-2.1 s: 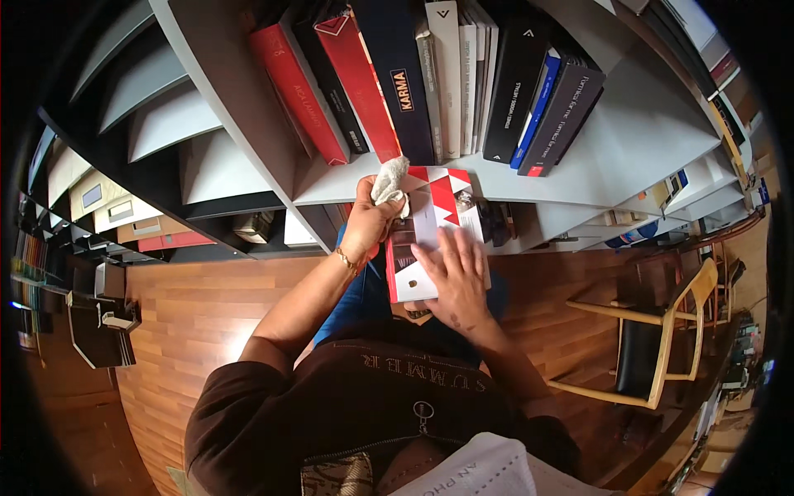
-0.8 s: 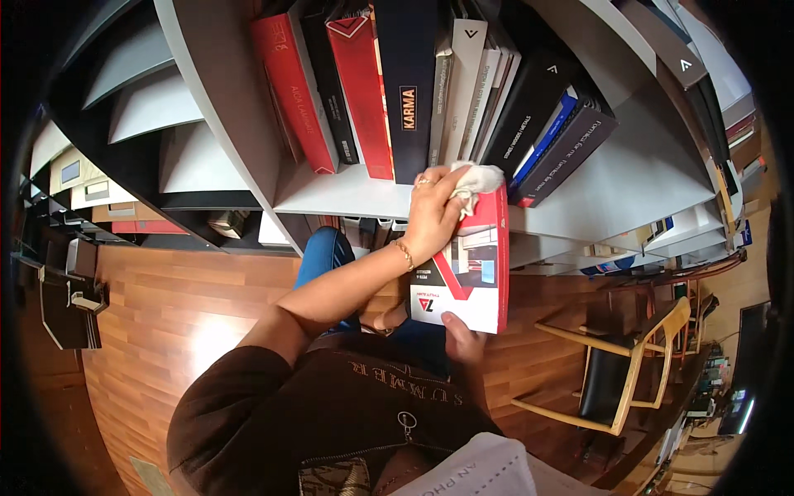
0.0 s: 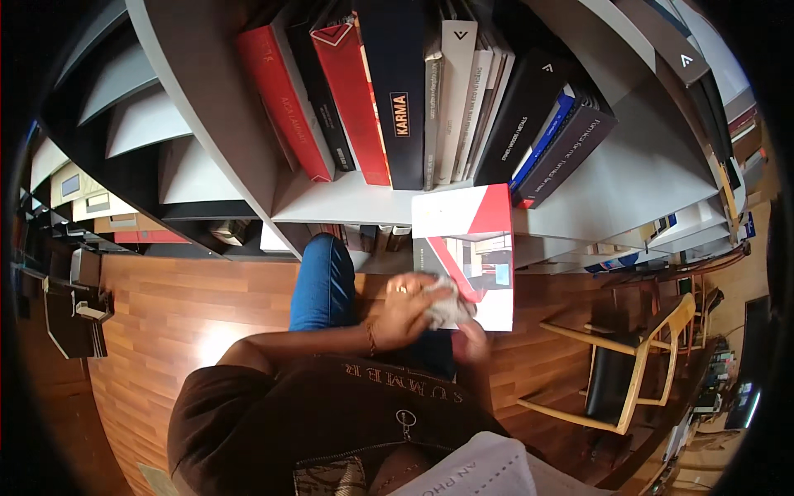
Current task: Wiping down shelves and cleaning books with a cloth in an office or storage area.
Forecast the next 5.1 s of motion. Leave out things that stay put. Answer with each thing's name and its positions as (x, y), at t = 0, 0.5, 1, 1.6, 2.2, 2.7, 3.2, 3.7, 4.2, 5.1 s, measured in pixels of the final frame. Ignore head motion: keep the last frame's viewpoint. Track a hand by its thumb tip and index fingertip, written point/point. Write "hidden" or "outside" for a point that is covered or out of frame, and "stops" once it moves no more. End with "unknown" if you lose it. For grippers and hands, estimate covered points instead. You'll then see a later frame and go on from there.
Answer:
red and white sample book: (464, 252) (450, 269) (426, 223) (447, 268) (452, 268) (445, 262) (485, 275) (484, 258) (473, 221) (417, 338)
crumpled white cloth: (445, 305) (503, 203) (483, 314) (445, 188) (443, 209) (416, 194) (439, 242) (399, 223) (389, 271) (410, 236)
left hand: (429, 300)/(447, 278) (491, 216)/(499, 195) (474, 322)/(478, 289) (448, 199)/(434, 193) (438, 226)/(433, 197) (403, 192)/(409, 196) (438, 253)/(450, 222) (396, 234)/(395, 201) (411, 291)/(376, 232) (390, 239)/(423, 221)
right hand: (454, 323)/(457, 302) (434, 323)/(445, 302) (433, 316)/(445, 297) (446, 309)/(464, 281) (450, 297)/(465, 273) (448, 309)/(463, 280) (501, 318)/(488, 278) (503, 314)/(488, 273) (494, 299)/(458, 251) (391, 305)/(354, 306)

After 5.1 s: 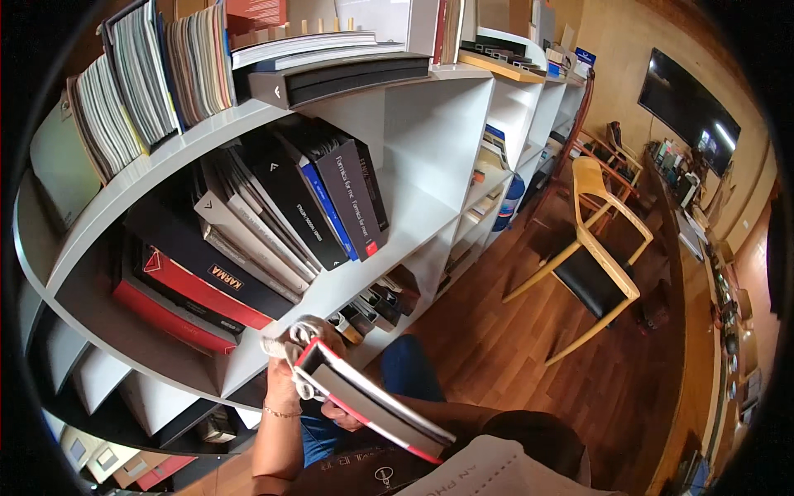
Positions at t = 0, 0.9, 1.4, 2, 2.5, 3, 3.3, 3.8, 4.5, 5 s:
red and white sample book: (368, 403) (376, 346) (400, 369) (354, 331) (451, 236) (441, 180) (440, 181) (440, 200) (437, 266) (334, 299)
crumpled white cloth: (295, 343) (333, 375) (342, 394) (294, 368) (312, 315) (319, 313) (319, 315) (319, 311) (339, 288) (262, 343)
left hand: (278, 355)/(302, 327) (357, 385)/(328, 355) (340, 379)/(359, 373) (279, 348)/(299, 330) (323, 318)/(308, 310) (332, 319)/(309, 313) (332, 321)/(310, 315) (329, 317)/(309, 311) (358, 293)/(343, 282) (275, 334)/(267, 325)
right hand: (338, 395)/(316, 414) (421, 319)/(390, 316) (398, 316)/(374, 340) (367, 413)/(352, 380) (441, 287)/(442, 266) (453, 205)/(454, 188) (452, 198)/(453, 186) (441, 221)/(451, 200) (439, 305)/(435, 287) (350, 315)/(340, 285)

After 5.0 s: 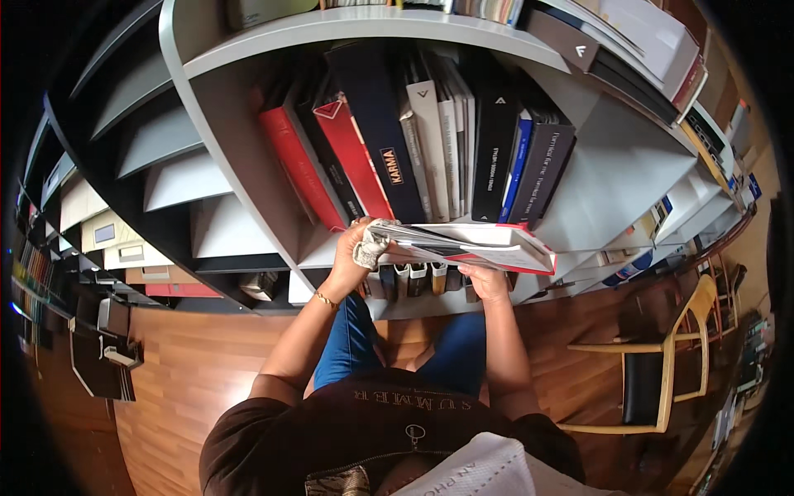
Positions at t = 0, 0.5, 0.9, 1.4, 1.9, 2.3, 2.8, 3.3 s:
red and white sample book: (462, 247) (438, 235) (442, 225) (513, 260) (553, 276) (607, 220) (582, 164) (578, 161)
crumpled white cloth: (371, 244) (369, 238) (375, 238) (462, 253) (429, 220) (407, 243) (400, 252) (396, 256)
left hand: (389, 244)/(387, 231) (372, 243)/(373, 224) (374, 248)/(379, 206) (450, 263)/(474, 224) (433, 227)/(436, 205) (404, 245)/(405, 234) (395, 256)/(394, 241) (394, 265)/(391, 243)
right hand: (463, 269)/(470, 238) (446, 266)/(453, 237) (442, 267)/(450, 236) (474, 282)/(490, 243) (522, 294)/(533, 270) (584, 239)/(605, 234) (561, 185)/(576, 181) (561, 172)/(572, 172)

